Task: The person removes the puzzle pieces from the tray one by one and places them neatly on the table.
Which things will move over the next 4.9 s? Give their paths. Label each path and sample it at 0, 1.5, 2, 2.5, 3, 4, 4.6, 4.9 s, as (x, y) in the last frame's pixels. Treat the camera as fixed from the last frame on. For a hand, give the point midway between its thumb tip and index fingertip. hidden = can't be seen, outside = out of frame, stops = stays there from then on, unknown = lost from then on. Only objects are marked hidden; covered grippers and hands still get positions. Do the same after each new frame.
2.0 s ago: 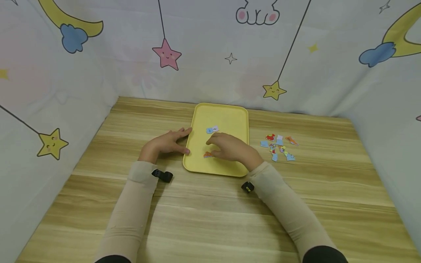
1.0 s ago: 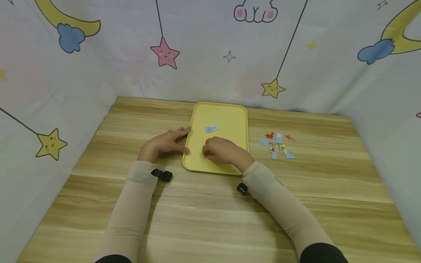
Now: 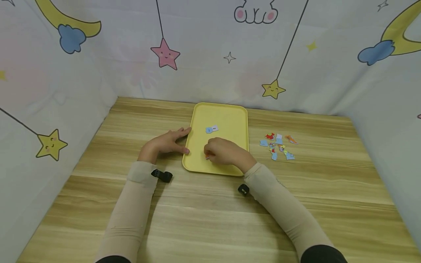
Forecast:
orange puzzle piece: (208, 156) (224, 150) (234, 147) (244, 146) (255, 145) (280, 145) (291, 147) (295, 149)
right hand: (205, 157) (220, 153) (228, 150) (237, 148) (247, 147) (273, 145) (284, 147) (287, 148)

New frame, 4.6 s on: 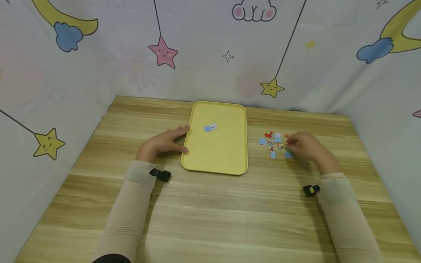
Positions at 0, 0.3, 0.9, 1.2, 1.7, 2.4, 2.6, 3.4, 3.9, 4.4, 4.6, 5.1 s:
right hand: (282, 145) (285, 147) (286, 147) (280, 140) (259, 134) (232, 131) (227, 129) (211, 127) (209, 131) (210, 132) (212, 132) (217, 129)

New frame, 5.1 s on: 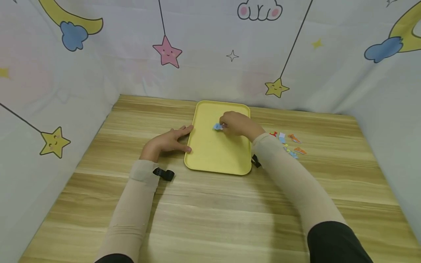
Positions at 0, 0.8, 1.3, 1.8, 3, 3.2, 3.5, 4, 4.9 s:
blue and white puzzle piece: (219, 126) (232, 124) (242, 122) (252, 124) (263, 123) (266, 124) (269, 124) (273, 126) (273, 126)
right hand: (221, 129) (230, 126) (240, 125) (253, 127) (261, 126) (263, 126) (266, 125) (270, 127) (270, 127)

